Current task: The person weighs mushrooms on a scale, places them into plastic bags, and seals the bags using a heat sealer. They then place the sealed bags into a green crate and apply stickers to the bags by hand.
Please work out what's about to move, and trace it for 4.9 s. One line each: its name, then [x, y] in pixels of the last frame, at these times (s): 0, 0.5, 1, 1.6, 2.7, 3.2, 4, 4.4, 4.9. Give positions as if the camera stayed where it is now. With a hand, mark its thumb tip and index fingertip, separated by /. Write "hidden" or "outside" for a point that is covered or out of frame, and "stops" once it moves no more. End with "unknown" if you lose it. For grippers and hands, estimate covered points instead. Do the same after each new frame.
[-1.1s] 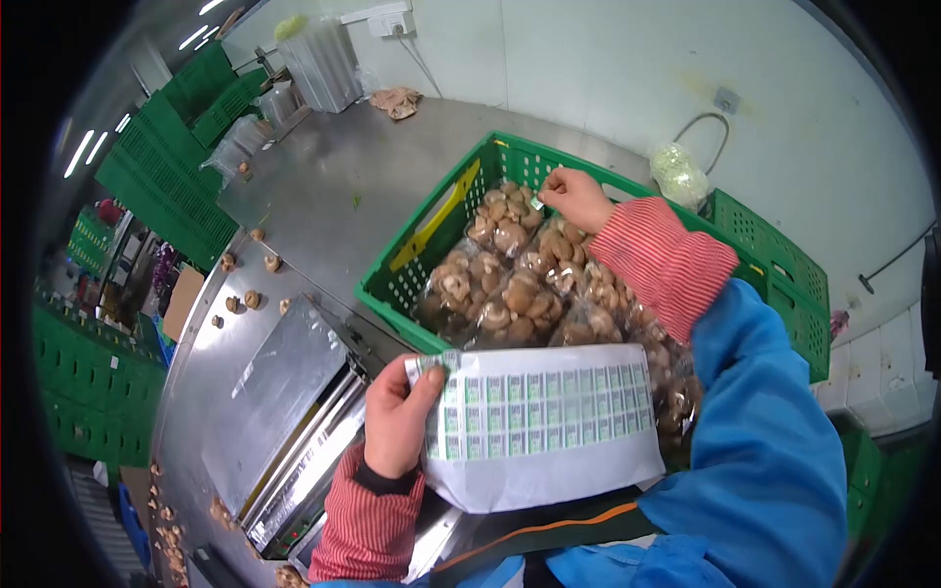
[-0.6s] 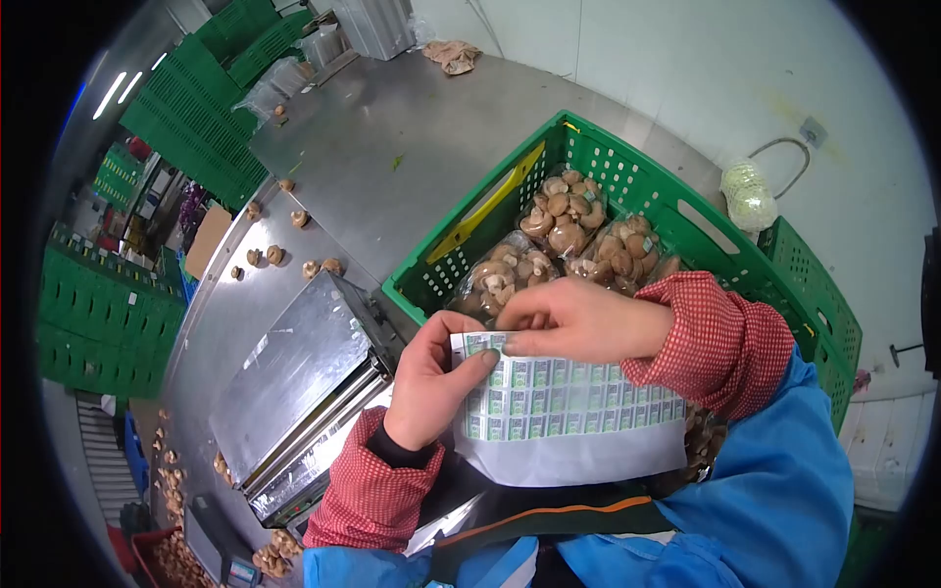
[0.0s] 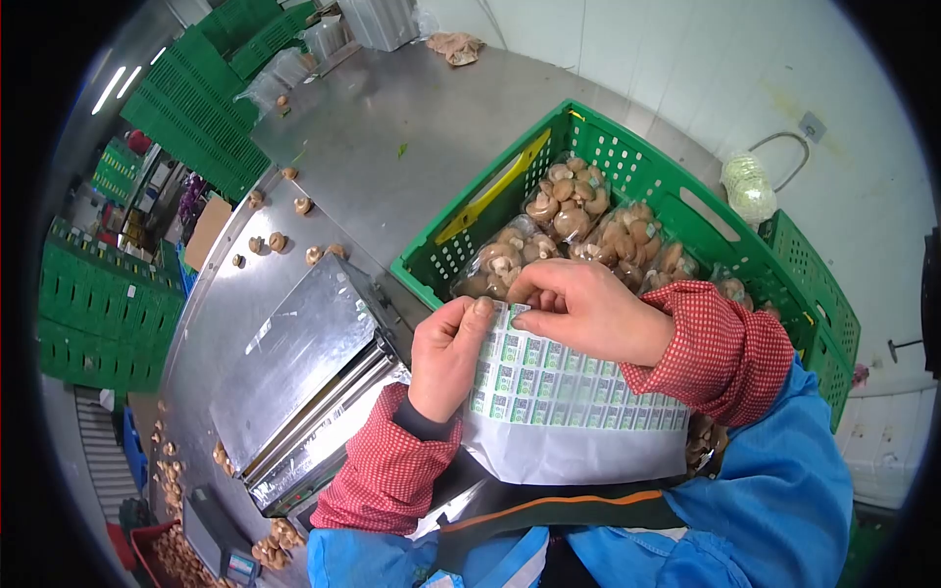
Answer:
white sheet of green stickers: [573, 397] [565, 410] [547, 431] [540, 473] [625, 555] [652, 545] [637, 555] [618, 555] [595, 536]
small green sticker: [518, 313] [544, 282] [561, 261] [584, 295] stops
small green sticker: hidden hidden hidden hidden hidden [721, 493] [723, 504] [735, 494] [663, 358]
small green sticker: hidden hidden hidden hidden hidden [705, 499] [705, 507] [684, 513] [694, 384]
left hand: [486, 303]/[495, 326] [459, 311]/[482, 338] [422, 350]/[443, 372] [407, 381]/[433, 398] [644, 521]/[632, 516] [662, 509]/[653, 506] [660, 512]/[644, 506] [635, 505]/[612, 506] [606, 501]/[588, 503]
right hand: [525, 321]/[520, 298] [525, 330]/[527, 321] [555, 251]/[562, 239] [632, 438]/[629, 399] [690, 512]/[690, 505] [710, 507]/[717, 482] [712, 506]/[713, 496] [691, 514]/[695, 512] [685, 366]/[698, 353]

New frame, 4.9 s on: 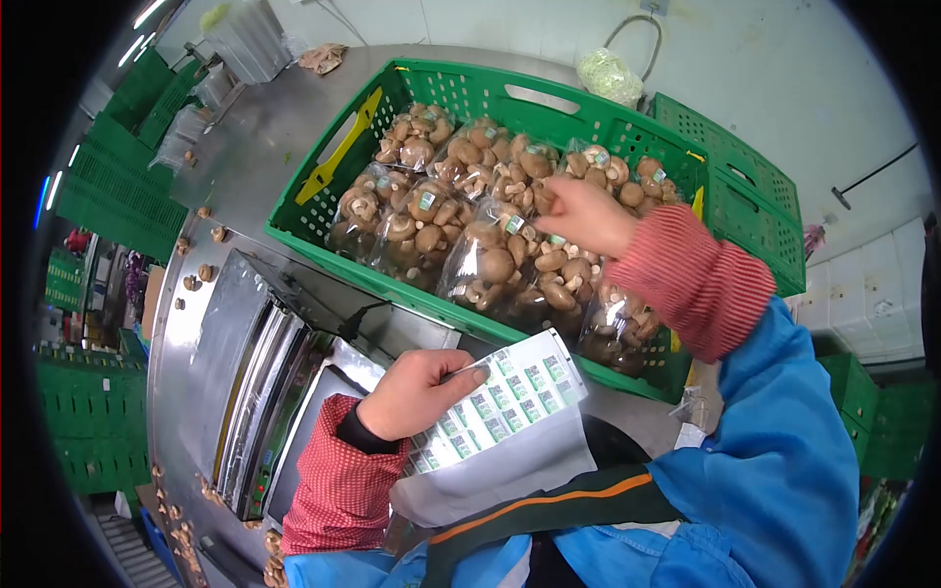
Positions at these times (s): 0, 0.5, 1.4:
white sheet of green stickers: [493, 426] [523, 439] [541, 447]
small green sticker: [557, 238] [579, 258] [579, 258]
left hand: [483, 377]/[473, 389] [529, 377]/[511, 380] [549, 397]/[524, 406]
right hand: [542, 225]/[554, 210] [571, 369]/[569, 347] [655, 266]/[666, 255]

